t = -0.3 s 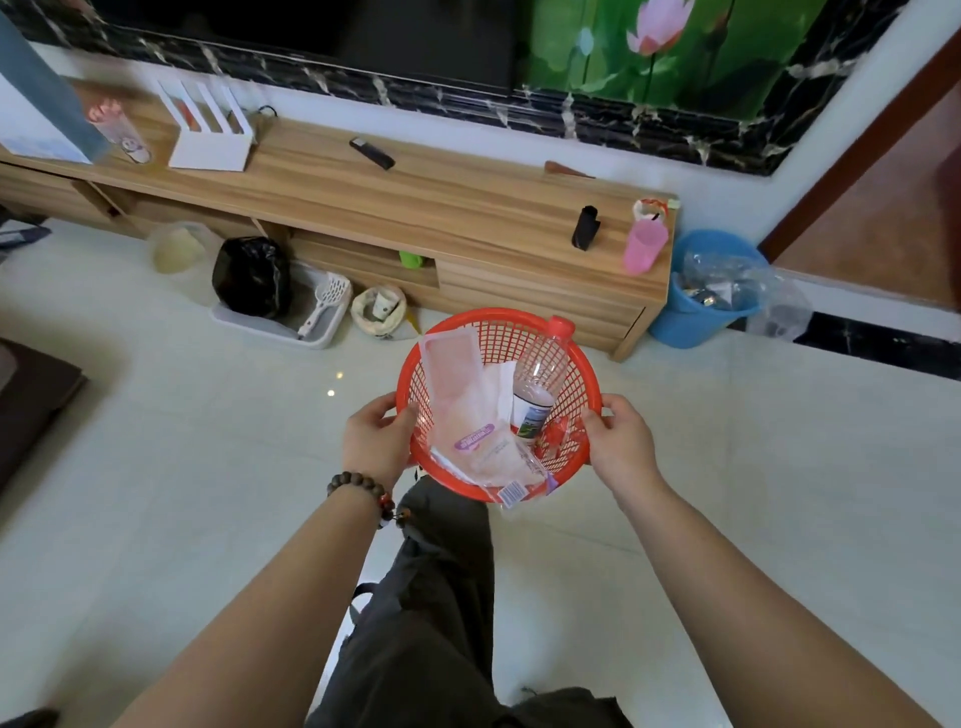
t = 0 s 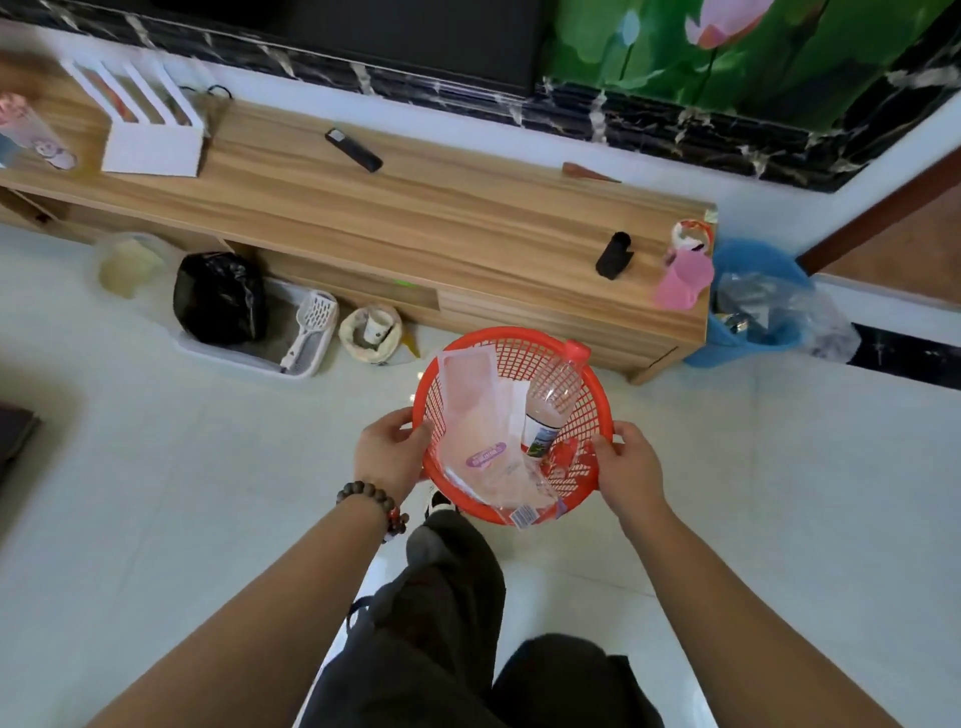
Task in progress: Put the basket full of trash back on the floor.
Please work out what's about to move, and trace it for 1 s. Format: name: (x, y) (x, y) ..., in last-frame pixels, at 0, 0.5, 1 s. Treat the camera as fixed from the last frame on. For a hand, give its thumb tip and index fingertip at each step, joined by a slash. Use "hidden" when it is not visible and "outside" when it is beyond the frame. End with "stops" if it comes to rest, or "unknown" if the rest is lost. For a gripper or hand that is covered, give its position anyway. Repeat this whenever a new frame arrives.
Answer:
red plastic basket of trash: (512, 425) (497, 382) (489, 366)
left hand: (429, 414)/(423, 406) (453, 379)/(447, 376) (458, 375)/(457, 359)
right hand: (596, 426)/(601, 422) (536, 383)/(547, 384) (508, 385)/(523, 368)

